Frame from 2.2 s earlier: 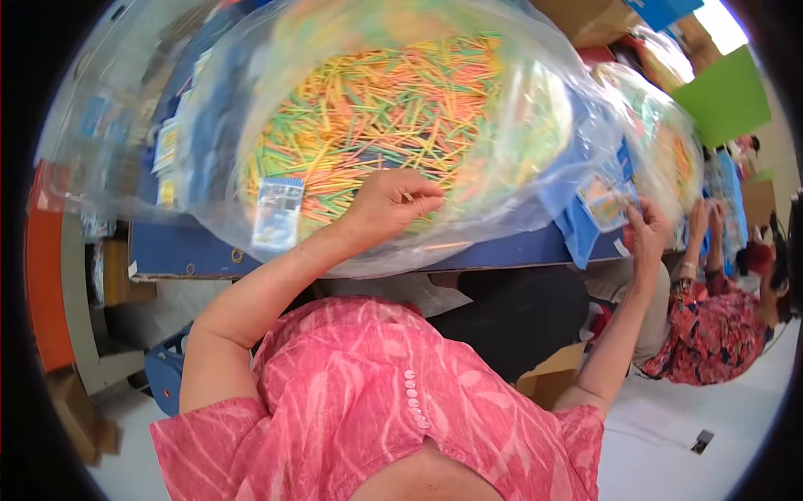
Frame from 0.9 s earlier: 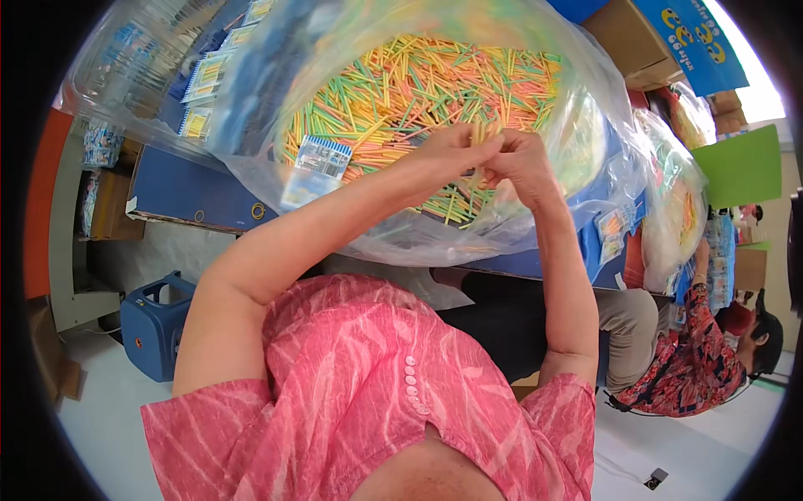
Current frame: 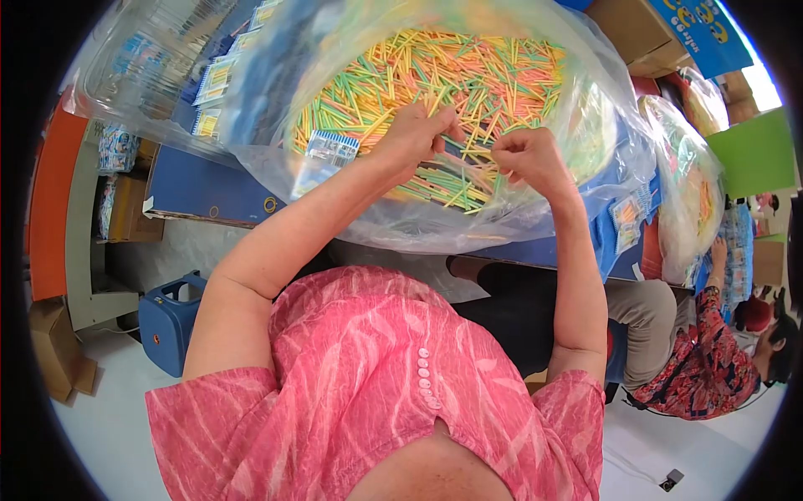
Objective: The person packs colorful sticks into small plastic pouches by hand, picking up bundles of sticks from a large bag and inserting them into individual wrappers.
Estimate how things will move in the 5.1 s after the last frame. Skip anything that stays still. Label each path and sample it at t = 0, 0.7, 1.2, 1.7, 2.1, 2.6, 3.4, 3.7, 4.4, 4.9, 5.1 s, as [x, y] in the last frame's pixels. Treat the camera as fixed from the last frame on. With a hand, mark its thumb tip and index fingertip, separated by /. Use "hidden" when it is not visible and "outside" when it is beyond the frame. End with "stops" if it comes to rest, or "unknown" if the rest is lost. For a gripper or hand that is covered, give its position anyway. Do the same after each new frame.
small blue-edged plastic pouch: [324, 163] [324, 163] [324, 163] [324, 163] [329, 165] [326, 162] [457, 167] [457, 180] [515, 174] [598, 218] [637, 241]
bundle of colorful sticks: [437, 110] [469, 153] [474, 161] [471, 171] hidden hidden [516, 165] [502, 166] [508, 187] [595, 222] [635, 242]
left hand: [462, 114]/[458, 136] [495, 135]/[499, 139] [495, 143]/[500, 136] [486, 187]/[484, 163] [326, 175]/[299, 155] [300, 153]/[291, 153] [445, 169]/[444, 162] [454, 182]/[454, 174] [499, 160]/[498, 166] [551, 181]/[553, 182] [550, 188]/[552, 186]
right hand: [496, 159]/[498, 161] [468, 178]/[471, 106] [467, 180]/[465, 120] [451, 141]/[461, 137] [455, 145]/[478, 157] [476, 128]/[496, 143] [502, 118]/[500, 139] [488, 123]/[494, 145] [538, 153]/[537, 126] [618, 221]/[624, 205] [648, 244]/[650, 234]

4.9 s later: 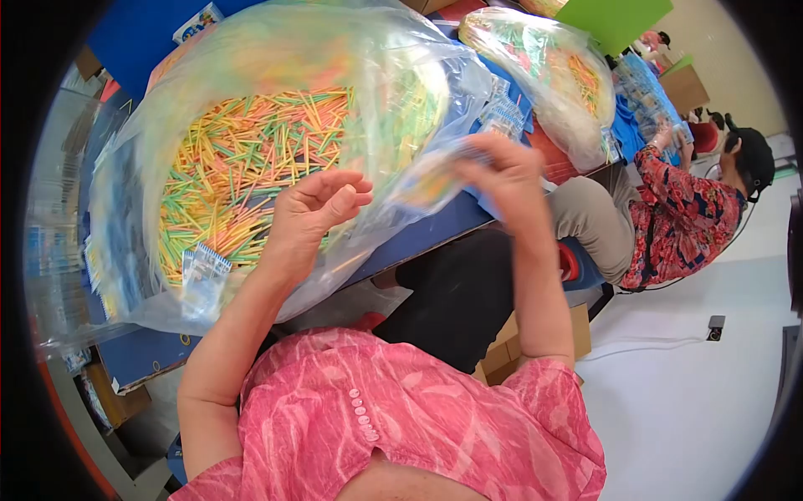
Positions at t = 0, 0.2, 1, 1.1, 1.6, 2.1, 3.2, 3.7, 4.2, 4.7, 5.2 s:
small blue-edged plastic pouch: [433, 179] [519, 159] hidden hidden hidden hidden hidden hidden hidden hidden hidden
bundle of colorful sticks: [430, 187] [518, 161] hidden hidden hidden hidden hidden hidden hidden hidden hidden
stack of filled pouches: hidden hidden [500, 133] [499, 135] [499, 134] [504, 131] [503, 135] [533, 113] [173, 184] [82, 177] [91, 199]
left hand: [349, 185]/[357, 181] [356, 191]/[363, 184] [500, 146]/[497, 108] [500, 144]/[486, 99] [502, 157]/[486, 106] [504, 156]/[494, 108] [499, 157]/[495, 116] [527, 141]/[512, 99] [188, 219]/[128, 171] [174, 330]/[145, 336] [177, 326]/[161, 327]
right hand: [456, 168]/[453, 148] [531, 155]/[531, 143] [513, 109]/[517, 101] [513, 109]/[516, 101] [516, 112]/[517, 91] [498, 146]/[517, 109] [515, 112]/[528, 85] [515, 121]/[537, 99] [166, 222]/[147, 174] [72, 177]/[81, 163] [95, 204]/[109, 189]

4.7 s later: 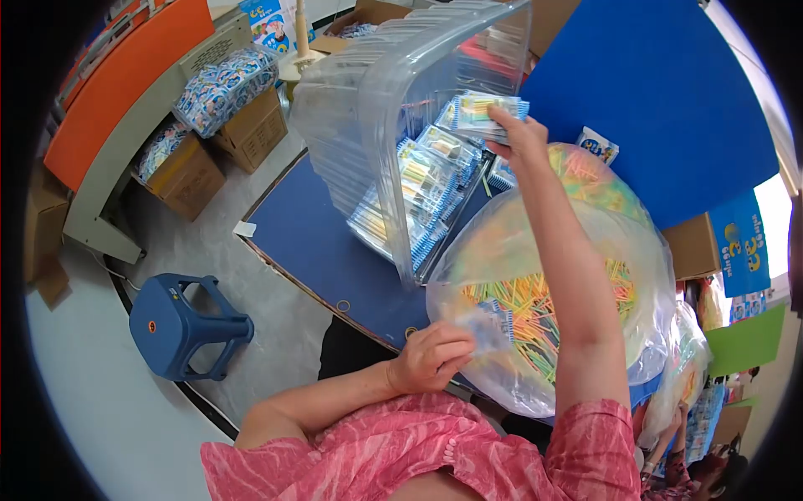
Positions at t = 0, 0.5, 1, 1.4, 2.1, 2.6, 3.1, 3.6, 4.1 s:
stack of filled pouches: [487, 118] [452, 129] [441, 131] [443, 137] [443, 137] [443, 137] [443, 137] hidden hidden
left hand: [470, 355]/[470, 343] [461, 347]/[464, 341] [462, 349]/[469, 344] [459, 346]/[467, 343] [474, 412]/[504, 392] [474, 414]/[508, 398] [613, 355]/[610, 336] [626, 333]/[618, 320] [627, 357]/[616, 360]
right hand: [489, 107]/[497, 110] [460, 145]/[476, 157] [426, 142]/[449, 126] [445, 121]/[467, 99] [554, 386]/[561, 376] [551, 371]/[557, 362] [606, 351]/[597, 355] [618, 349]/[608, 350] [612, 339]/[625, 322]

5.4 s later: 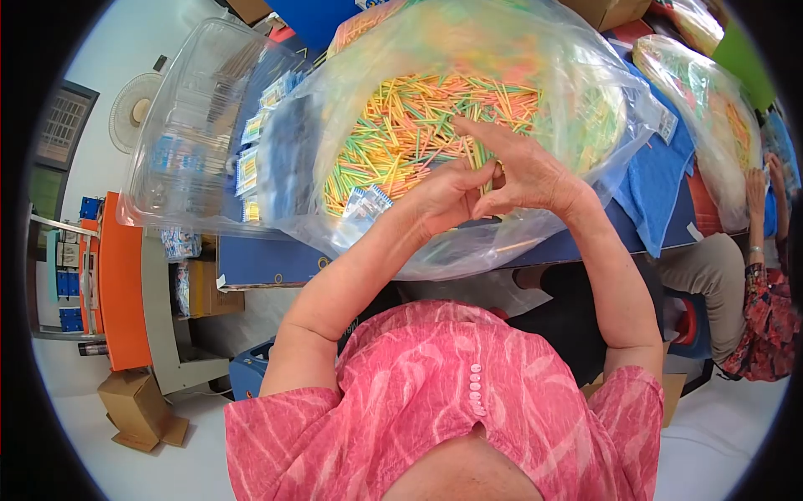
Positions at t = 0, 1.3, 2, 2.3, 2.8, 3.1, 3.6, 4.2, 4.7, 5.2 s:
bundle of colorful sticks: [479, 163] [484, 183] [477, 195] [473, 198] [482, 196] [487, 195] [502, 175] [483, 169] [663, 137] hidden
small blue-edged plastic pouch: [365, 209] [365, 209] [364, 217] [354, 213] [391, 173] [362, 180] [460, 180] [470, 179] [664, 135] [663, 125]
left hand: [493, 158]/[509, 166] [428, 228]/[421, 201] [363, 222]/[344, 207] [348, 199]/[339, 204] [381, 172]/[376, 184] [355, 178]/[355, 182] [447, 184]/[451, 182] [465, 175]/[473, 180] [453, 196]/[461, 188] [449, 232]/[469, 228]
right hand: [479, 207]/[461, 131] [466, 147]/[486, 160] [459, 161]/[482, 168] [454, 167]/[477, 173] [463, 174]/[482, 177] [467, 160]/[487, 166] [482, 131]/[508, 154] [468, 133]/[491, 148] [685, 130]/[683, 119] [670, 107]/[673, 101]

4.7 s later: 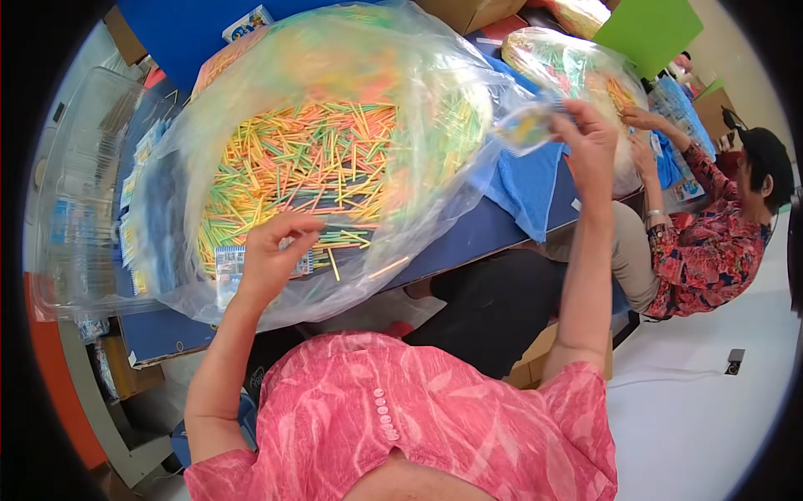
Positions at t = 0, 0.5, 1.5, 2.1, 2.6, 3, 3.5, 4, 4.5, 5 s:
bundle of colorful sticks: hidden hidden hidden hidden [336, 121] [341, 136] [330, 150] [338, 123] [338, 169] [346, 175]
left hand: [313, 235]/[320, 224] [319, 269]/[338, 261] [295, 222]/[293, 209] [292, 227]/[288, 217] [337, 140]/[332, 141] [361, 141]/[366, 160] [300, 115]/[316, 124] [295, 128]/[318, 128] [321, 130]/[339, 127] [368, 170]/[377, 147]
right hand: [553, 118]/[551, 107] [538, 96]/[541, 89] [329, 163]/[321, 157] [333, 183]/[333, 168] [341, 149]/[346, 150] [351, 175]/[349, 170] [329, 157]/[351, 154] [346, 138]/[362, 153] [342, 197]/[321, 122] [351, 226]/[315, 142]

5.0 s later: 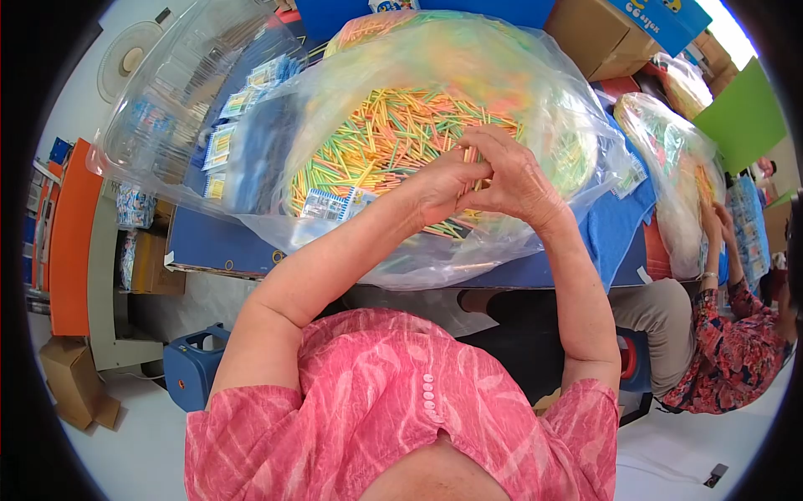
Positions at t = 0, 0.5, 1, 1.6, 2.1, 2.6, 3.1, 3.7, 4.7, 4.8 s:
small blue-edged plastic pouch: [361, 203] [361, 203] [361, 203] [361, 203] [361, 203] [368, 226] [403, 189] [443, 197] [624, 184] hidden
bundle of colorful sticks: [476, 169] [464, 174] [462, 172] [459, 171] [465, 176] [472, 182] [478, 187] [466, 183] [626, 189] hidden
left hand: [497, 172]/[507, 156] [487, 158]/[491, 155] [485, 174]/[477, 156] [477, 190]/[472, 180] [350, 208]/[338, 181] [372, 228]/[384, 202] [400, 185]/[402, 192] [438, 201]/[441, 197] [454, 203]/[453, 197] [457, 204]/[457, 199]
right hand: [464, 215]/[458, 129] [469, 210]/[457, 140] [438, 161]/[455, 155] [445, 174]/[456, 147] [446, 167]/[463, 174] [433, 170]/[457, 180] [461, 145]/[477, 167] [444, 153]/[460, 163] [630, 131]/[632, 128] [534, 130]/[539, 129]

